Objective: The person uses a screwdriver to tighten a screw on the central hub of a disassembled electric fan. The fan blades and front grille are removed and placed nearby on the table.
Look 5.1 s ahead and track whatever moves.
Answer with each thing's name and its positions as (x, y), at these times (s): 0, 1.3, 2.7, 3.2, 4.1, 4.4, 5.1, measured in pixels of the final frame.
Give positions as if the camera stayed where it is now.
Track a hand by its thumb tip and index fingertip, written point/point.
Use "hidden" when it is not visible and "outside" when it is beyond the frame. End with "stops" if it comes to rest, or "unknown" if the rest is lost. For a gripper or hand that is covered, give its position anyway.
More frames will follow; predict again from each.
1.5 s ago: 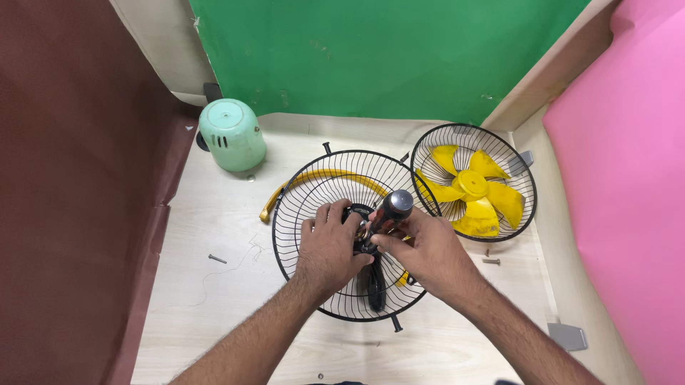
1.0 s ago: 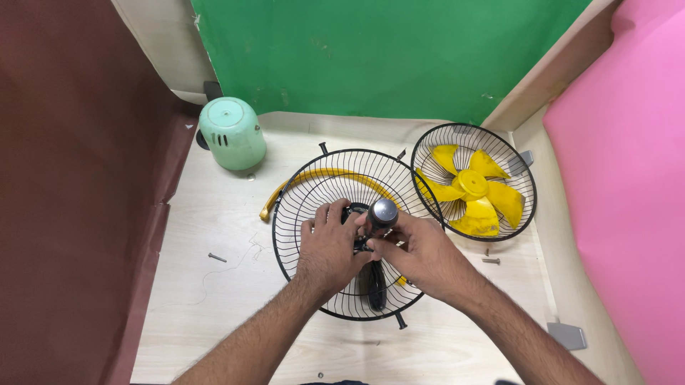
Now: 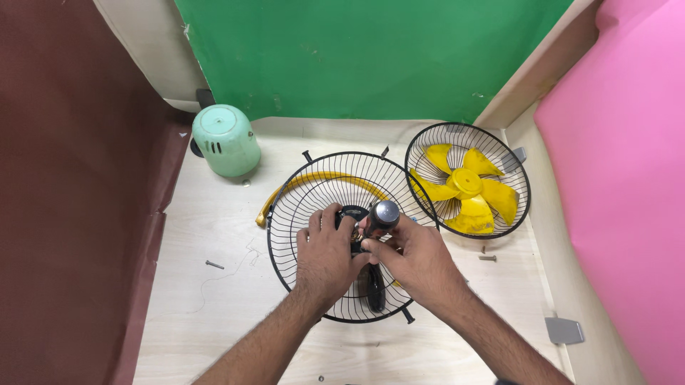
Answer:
red and black screwdriver: (378, 222) (399, 202) (414, 213) (407, 215) (410, 205) (415, 205) (416, 222)
left hand: (370, 260)/(349, 228) (374, 257)/(341, 212) (374, 257)/(345, 202) (376, 258)/(346, 200) (374, 259)/(353, 200) (361, 263)/(359, 213) (371, 272)/(357, 197)
right hand: (368, 246)/(366, 230) (384, 223)/(392, 211) (390, 234)/(388, 215) (386, 231)/(390, 217) (392, 223)/(392, 210) (396, 224)/(396, 211) (388, 240)/(390, 228)

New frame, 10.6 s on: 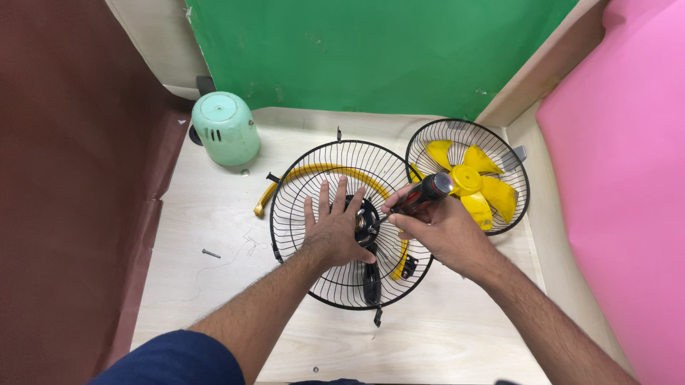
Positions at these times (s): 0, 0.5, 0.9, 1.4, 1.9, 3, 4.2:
red and black screwdriver: (415, 198) (422, 191) (410, 188) (409, 191) (394, 198) (411, 198) (417, 202)
left hand: (370, 264)/(361, 190) (371, 264)/(360, 189) (371, 264)/(360, 189) (372, 263)/(359, 188) (369, 265)/(360, 189) (370, 251)/(346, 188) (368, 241)/(352, 195)
right hand: (392, 221)/(390, 209) (395, 204)/(408, 200) (396, 213)/(395, 196) (390, 216)/(405, 205) (384, 222)/(381, 204) (394, 219)/(396, 204) (396, 221)/(396, 205)

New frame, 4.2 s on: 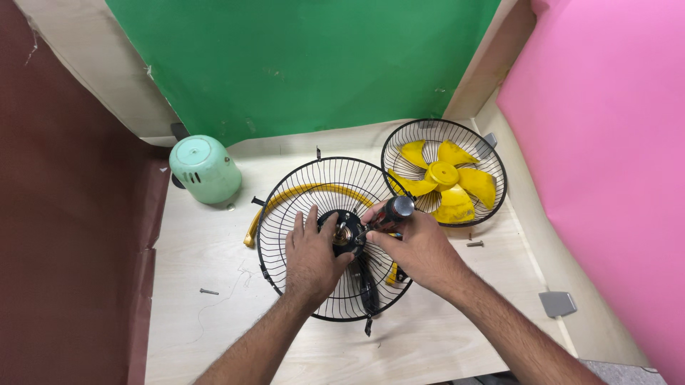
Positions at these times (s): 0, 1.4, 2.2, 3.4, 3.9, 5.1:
left hand: (353, 259)/(331, 217) (351, 276)/(345, 213) (350, 274)/(344, 213) (352, 277)/(334, 207) stops

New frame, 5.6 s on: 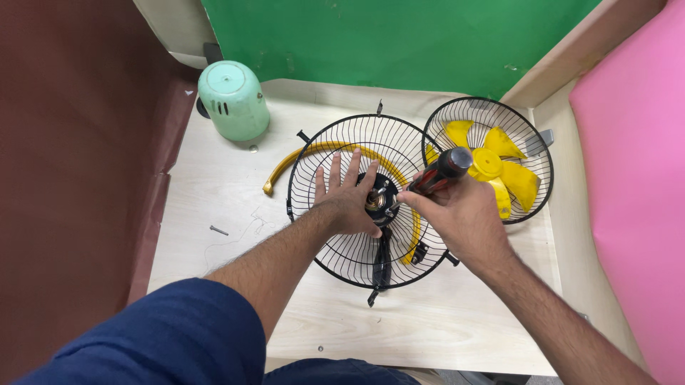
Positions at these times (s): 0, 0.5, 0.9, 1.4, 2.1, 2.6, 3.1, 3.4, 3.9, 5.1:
red and black screwdriver: (431, 179) (433, 167) (434, 171) (434, 175) (437, 179) (435, 174) (442, 184) (447, 175) (428, 186) (418, 189)
right hand: (404, 203)/(424, 192) (417, 190)/(414, 172) (413, 196)/(419, 176) (412, 199)/(409, 181) (407, 204)/(427, 189) (415, 198)/(412, 183) (416, 205)/(425, 187) (416, 197)/(421, 183) (422, 212)/(430, 181) (432, 197)/(444, 187)

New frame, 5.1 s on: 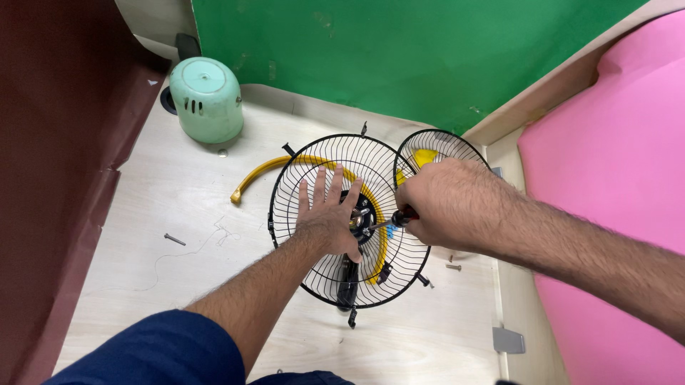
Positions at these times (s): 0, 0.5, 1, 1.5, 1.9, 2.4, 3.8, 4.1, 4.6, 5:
red and black screwdriver: (404, 217) (406, 218) (406, 219) (415, 219) (409, 219) (401, 221) (405, 218) (410, 217) (414, 227) (410, 223)
right hand: (416, 226)/(426, 218) (417, 232)/(427, 216) (407, 232)/(432, 213) (427, 220)/(427, 207) (415, 229)/(434, 214) (432, 224)/(436, 218) (414, 224)/(440, 221) (427, 213)/(418, 194) (412, 239)/(456, 241) (428, 220)/(422, 205)

